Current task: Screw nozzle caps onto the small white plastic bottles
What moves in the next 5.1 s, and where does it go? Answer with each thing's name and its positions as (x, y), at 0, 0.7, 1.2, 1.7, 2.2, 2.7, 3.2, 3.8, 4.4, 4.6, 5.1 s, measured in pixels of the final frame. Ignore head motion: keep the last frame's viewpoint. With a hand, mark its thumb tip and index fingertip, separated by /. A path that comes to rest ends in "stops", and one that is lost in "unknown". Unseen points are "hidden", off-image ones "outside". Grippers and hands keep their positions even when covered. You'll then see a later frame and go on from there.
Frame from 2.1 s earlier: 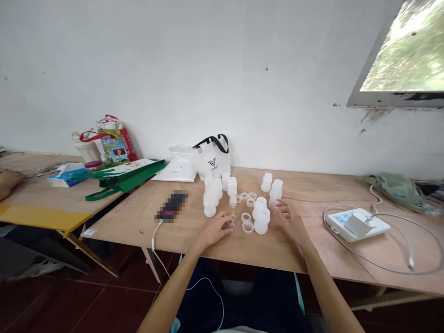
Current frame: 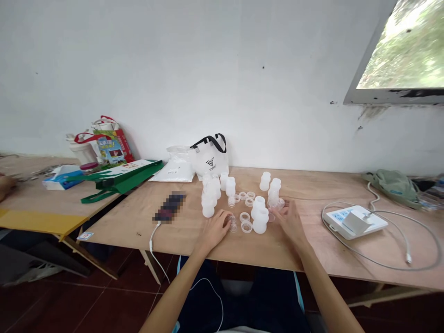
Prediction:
clear dome cap: (277, 205) (270, 228) (270, 228) (271, 224) stops
white screw ring: (246, 227) (246, 227) (246, 227) (246, 227) (246, 227) (246, 227) (246, 227) (246, 227) (238, 221) stops
clear silicone nozzle: (233, 226) (233, 226) (233, 226) (233, 226) (233, 226) (233, 226) (233, 226) (231, 225) (229, 224) (229, 223) (226, 220)
left hand: (230, 221)/(233, 218) (227, 219)/(231, 219) (228, 219)/(233, 219) (228, 219)/(232, 219) (228, 219)/(232, 219) (228, 219)/(232, 219) (228, 219)/(232, 218) (242, 235)/(248, 224) (235, 226)/(237, 228) (235, 225)/(237, 229) (228, 216)/(232, 210)
right hand: (272, 209)/(280, 203) (277, 222)/(276, 222) (275, 220)/(272, 222) (279, 215)/(272, 212) (277, 214)/(267, 213) (270, 216)/(266, 214) (275, 211)/(269, 209) (282, 205)/(278, 203) (242, 231)/(239, 217) (236, 226)/(234, 220) (232, 229)/(231, 217)

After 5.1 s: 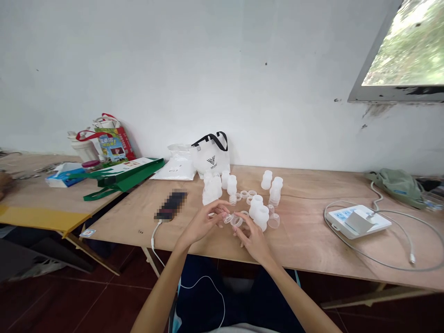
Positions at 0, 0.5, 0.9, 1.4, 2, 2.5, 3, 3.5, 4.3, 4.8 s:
white screw ring: (237, 221) (241, 220) (234, 223) (231, 234) (235, 225) (238, 224) (237, 227) (240, 233) (238, 226) (241, 229)
clear silicone nozzle: (228, 218) (236, 218) (232, 218) (230, 233) (234, 226) (236, 225) (237, 228) (239, 232) (237, 227) (240, 229)
left hand: (230, 214)/(234, 208) (240, 220)/(244, 216) (232, 213)/(234, 212) (234, 228)/(234, 227) (236, 225)/(233, 220) (239, 224)/(234, 224) (241, 224)/(238, 227) (244, 226)/(238, 229) stops
right hand: (234, 227)/(233, 215) (237, 223)/(237, 216) (234, 229)/(237, 215) (230, 240)/(231, 230) (234, 233)/(235, 223) (239, 227)/(235, 218) (239, 226)/(237, 226) (240, 226)/(242, 232) stops

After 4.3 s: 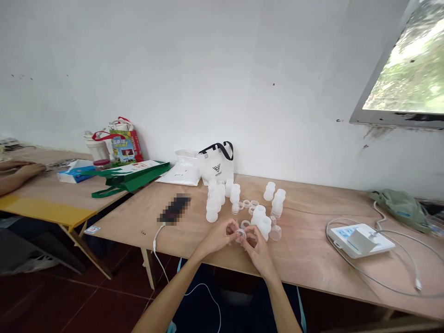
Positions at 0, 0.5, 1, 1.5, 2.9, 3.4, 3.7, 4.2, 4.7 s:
white screw ring: (240, 236) (242, 239) (240, 238) (238, 237) (237, 232) (234, 231) (232, 227) (232, 229) (234, 230)
clear silicone nozzle: (240, 236) (242, 238) (240, 238) (238, 236) (237, 231) (234, 230) stops
right hand: (240, 237)/(244, 236) (240, 236)/(246, 239) (240, 238)/(241, 235) (240, 238)/(237, 233) (240, 237)/(241, 230) (240, 236)/(237, 232) (239, 235)/(236, 229) (281, 221)/(277, 220) (284, 225)/(280, 224)

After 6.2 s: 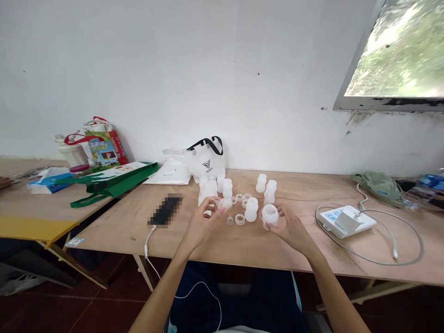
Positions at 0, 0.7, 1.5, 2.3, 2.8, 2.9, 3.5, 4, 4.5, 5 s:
white plastic bottle: (270, 217) (247, 225) (252, 225) (248, 226) (238, 231) (238, 230) (239, 230) (220, 214) (234, 229) (226, 235)
clear dome cap: (269, 223) (269, 223) (269, 223) (269, 223) (269, 223) (269, 223) (268, 223) (276, 208) (255, 225) (244, 233)
white screw ring: (224, 205) (230, 218) (233, 219) (231, 219) (239, 221) (239, 221) (239, 219) (233, 211) (247, 225) (239, 233)
clear silicone nozzle: (223, 203) (225, 215) (227, 218) (225, 217) (239, 217) (240, 216) (240, 213) (238, 209) (252, 224) (244, 233)
left hand: (225, 208)/(222, 203) (232, 212)/(226, 219) (235, 223)/(233, 212) (235, 224)/(232, 207) (244, 234)/(242, 211) (244, 234)/(241, 212) (246, 236)/(240, 218) (231, 222)/(225, 206) (247, 241)/(244, 220) (236, 252)/(237, 228)
right hand: (268, 223)/(270, 213) (252, 230)/(245, 220) (248, 225)/(250, 222) (243, 227)/(243, 222) (240, 235)/(241, 231) (242, 237)/(242, 230) (269, 222)/(268, 218) (281, 213)/(279, 202) (260, 227)/(256, 220) (252, 237)/(244, 232)

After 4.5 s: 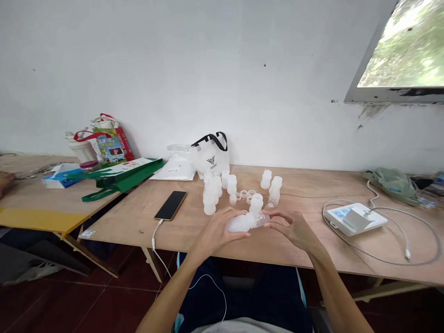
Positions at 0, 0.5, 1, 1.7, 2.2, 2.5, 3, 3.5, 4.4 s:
white plastic bottle: (239, 224) (229, 230) (233, 233) (236, 231) (194, 195) (182, 189) (193, 196) (203, 190) (203, 190)
clear dome cap: (259, 220) (248, 228) (249, 231) (256, 228) (184, 171) (174, 176) (191, 185) (202, 181) (202, 181)
white screw ring: (251, 220) (241, 229) (244, 232) (251, 229) (187, 179) (176, 181) (192, 189) (202, 185) (202, 185)
clear silicone nozzle: (257, 219) (249, 228) (250, 231) (254, 227) (184, 173) (176, 176) (192, 185) (200, 182) hidden
left hand: (251, 237)/(248, 215) (240, 246)/(242, 224) (244, 248)/(245, 227) (247, 246)/(249, 222) (196, 202)/(193, 185) (186, 187)/(179, 180) (197, 201)/(191, 190) (201, 201)/(198, 199) (201, 207)/(205, 203)
right hand: (265, 223)/(261, 215) (257, 232)/(249, 228) (252, 235)/(250, 228) (254, 230)/(256, 227) (275, 216)/(266, 205) (282, 204)/(276, 206) (283, 205)/(281, 209) (281, 210)/(280, 214) (275, 215)/(272, 213)

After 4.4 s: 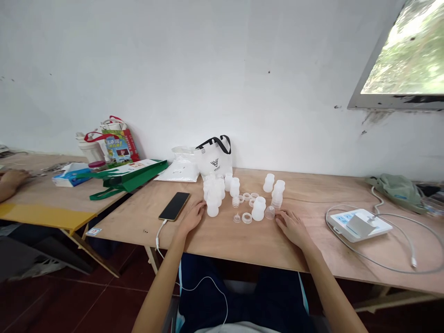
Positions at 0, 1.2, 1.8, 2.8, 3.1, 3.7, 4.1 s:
left hand: (204, 208)/(208, 204) (248, 231)/(245, 234) (245, 230)/(243, 232) (244, 226)/(242, 222) (239, 223)/(242, 214) (239, 223)/(244, 214) (240, 222)/(243, 220)
right hand: (278, 219)/(274, 217) (280, 218)/(278, 216) (259, 225)/(261, 232) (254, 227)/(252, 219) (254, 227)/(251, 222) (254, 226)/(254, 226) (256, 222)/(255, 225)

